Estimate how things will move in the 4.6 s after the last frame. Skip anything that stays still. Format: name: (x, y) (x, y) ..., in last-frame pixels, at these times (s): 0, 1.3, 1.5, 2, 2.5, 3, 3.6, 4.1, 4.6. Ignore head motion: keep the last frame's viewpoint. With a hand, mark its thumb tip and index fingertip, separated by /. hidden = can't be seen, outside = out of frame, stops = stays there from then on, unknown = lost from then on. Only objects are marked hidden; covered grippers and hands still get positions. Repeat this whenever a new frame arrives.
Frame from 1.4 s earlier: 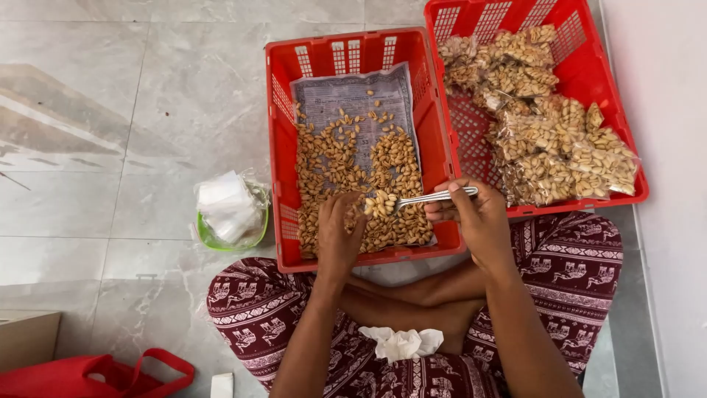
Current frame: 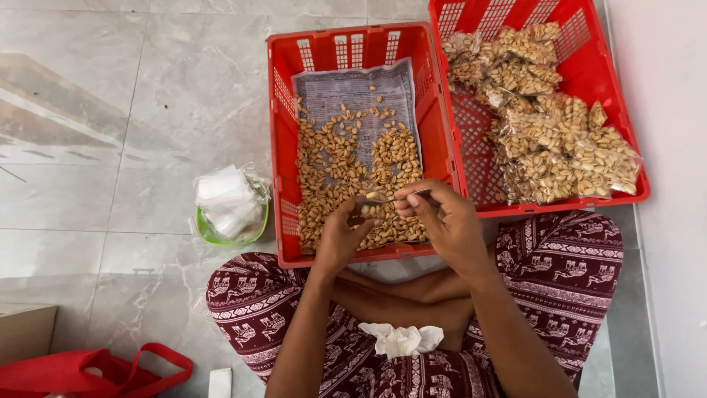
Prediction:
metal spoon: (398, 198) (390, 205) (387, 208) (391, 208) (393, 209) (388, 209) (392, 208) (429, 182) (393, 196)
small clear plastic bag: (366, 213) (367, 211) (365, 211) (365, 213) (367, 214) (366, 215) (368, 215) (360, 207) (355, 204)
left hand: (378, 219)/(367, 194) (378, 214)/(375, 197) (376, 214)/(376, 197) (375, 214)/(374, 197) (374, 210)/(373, 194) (378, 215)/(377, 202) (380, 213)/(380, 198) (367, 212)/(365, 199) (367, 211)/(361, 192)
right hand: (413, 196)/(399, 193) (402, 210)/(392, 211) (400, 212)/(388, 213) (402, 209)/(391, 211) (411, 210)/(398, 212) (402, 208)/(389, 209) (403, 210)/(392, 212) (469, 177)/(450, 174) (400, 190)/(401, 197)

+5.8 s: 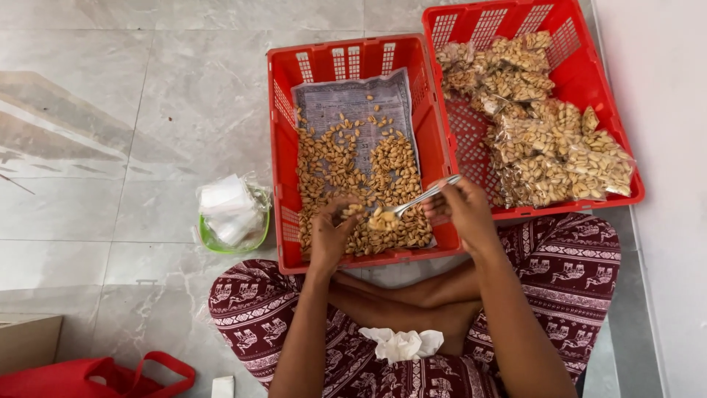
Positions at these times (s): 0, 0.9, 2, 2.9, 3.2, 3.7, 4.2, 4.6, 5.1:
metal spoon: (414, 201) (404, 198) (401, 202) (430, 188) (416, 224) hidden hidden hidden hidden
small clear plastic bag: (352, 210) (372, 215) (371, 215) (370, 211) (370, 214) (376, 220) (380, 224) (378, 228) (378, 232)
left hand: (362, 209)/(358, 195) (377, 229)/(367, 209) (378, 226)/(363, 205) (379, 223)/(375, 197) (380, 220)/(379, 201) (386, 229)/(383, 211) (379, 221)/(376, 214) (376, 221)/(374, 219) (377, 222)/(373, 222)
right hand: (445, 187)/(434, 191) (426, 190)/(415, 190) (424, 207)/(410, 211) (458, 191)/(445, 185) (424, 229)/(416, 225) (395, 227)/(393, 201) (388, 219)/(387, 216) (380, 221)/(381, 220) (380, 222)/(383, 219)

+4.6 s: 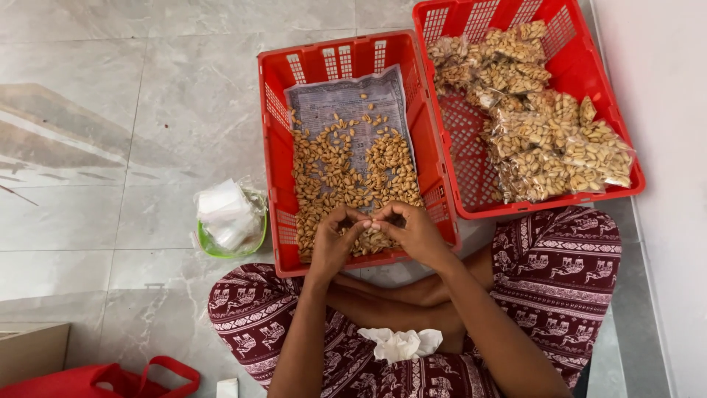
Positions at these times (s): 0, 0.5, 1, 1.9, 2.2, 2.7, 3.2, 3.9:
small clear plastic bag: (370, 229) (371, 233) (376, 222) (477, 184) (471, 188) (468, 189) stops
left hand: (369, 221)/(367, 220) (370, 222)/(366, 223) (363, 214)/(372, 206) (360, 211)/(364, 203) (360, 211)/(365, 204) (364, 210)/(366, 203) (363, 211)/(366, 203) (344, 205)/(351, 199)
right hand: (372, 221)/(373, 220) (372, 222)/(375, 219) (386, 216)/(388, 212) (482, 182)/(482, 184) (476, 185)/(478, 185) (474, 190)/(485, 203) (481, 180)/(478, 182) (429, 207)/(428, 221)

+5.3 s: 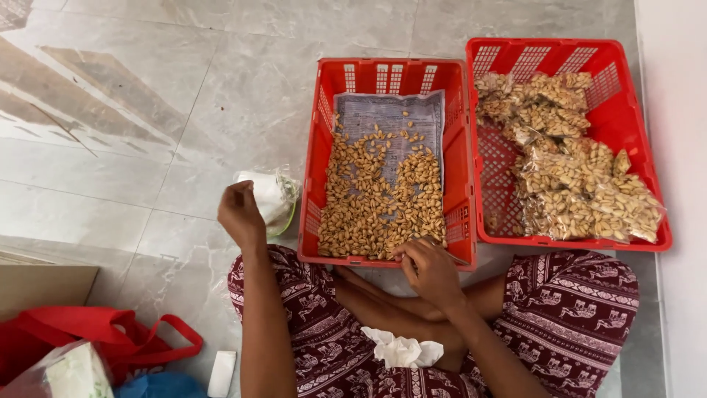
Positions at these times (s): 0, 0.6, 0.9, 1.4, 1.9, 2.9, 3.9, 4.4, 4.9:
small clear plastic bag: (250, 186) (398, 215) (393, 215) (394, 211) (393, 207) (396, 215) stops
left hand: (249, 188)/(250, 184) (396, 218)/(394, 214) (394, 223)/(395, 213) (384, 225)/(385, 221) (379, 219)/(377, 215) (382, 214)/(385, 214) (384, 226)/(385, 224) (383, 223)/(387, 213) (385, 224)/(393, 210)
right hand: (403, 255)/(396, 257) (414, 211)/(407, 209) (401, 216)/(401, 217) (403, 217)/(412, 204) (404, 216)/(408, 208) (403, 219)/(408, 216) (399, 222)/(397, 218) (393, 229)/(388, 224) (389, 238)/(388, 226)

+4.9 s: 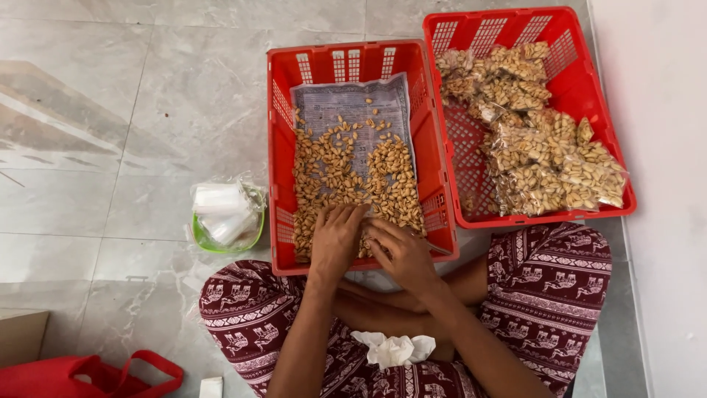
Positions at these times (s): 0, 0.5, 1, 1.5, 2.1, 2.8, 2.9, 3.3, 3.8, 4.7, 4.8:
metal spoon: (434, 248) (434, 248) (434, 248) (434, 248) (424, 242) (414, 238) (407, 231) (376, 207) (369, 237) (400, 210) (397, 210)
small clear plastic bag: (367, 217) (367, 222) (369, 223) (370, 224) (367, 217) (349, 212) (347, 211) (337, 211) (336, 210) (340, 212) (342, 211)
left hand: (360, 223)/(367, 208) (363, 227)/(368, 210) (371, 231)/(375, 207) (371, 231)/(377, 213) (367, 226)/(367, 205) (358, 217)/(350, 196) (353, 218)/(344, 197) (349, 214)/(339, 192) stops
right hand: (366, 241)/(364, 229) (373, 234)/(359, 230) (371, 236)/(358, 229) (374, 239)/(361, 237) (404, 235)/(394, 222) (423, 242)/(425, 249) (424, 239)/(424, 245) (400, 220)/(386, 209) (380, 238)/(369, 233) (419, 219)/(410, 212) (416, 218)/(407, 211)

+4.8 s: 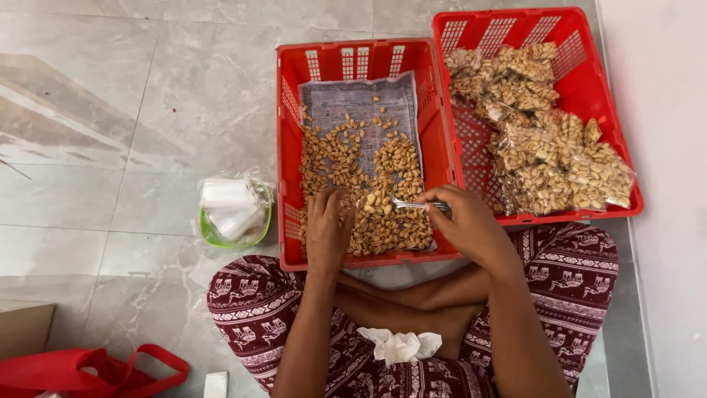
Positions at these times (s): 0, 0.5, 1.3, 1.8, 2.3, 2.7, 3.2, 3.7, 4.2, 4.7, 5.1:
metal spoon: (407, 205) (391, 207) (386, 214) (390, 216) (389, 212) (389, 211) (398, 201) (393, 221) (412, 202) (424, 187) (427, 186)
small clear plastic bag: (350, 207) (359, 211) (374, 221) (376, 223) (375, 221) (368, 221) (357, 208) (353, 207) (353, 207) (371, 219) (371, 220)
left hand: (352, 208)/(346, 191) (357, 217)/(355, 192) (380, 230)/(377, 210) (385, 232)/(385, 211) (379, 232)/(378, 211) (379, 228)/(373, 204) (361, 216)/(354, 201) (367, 213)/(359, 196) (367, 212)/(362, 201) (381, 229)/(374, 210) (380, 229)/(376, 209)
right hand: (426, 213)/(417, 207) (408, 216)/(398, 203) (396, 212)/(381, 211) (404, 216)/(391, 217) (405, 211)/(392, 210) (406, 213)/(393, 214) (415, 190)/(406, 192) (408, 207)/(397, 212) (443, 188)/(431, 191) (462, 174)/(445, 177) (471, 174)/(454, 177)

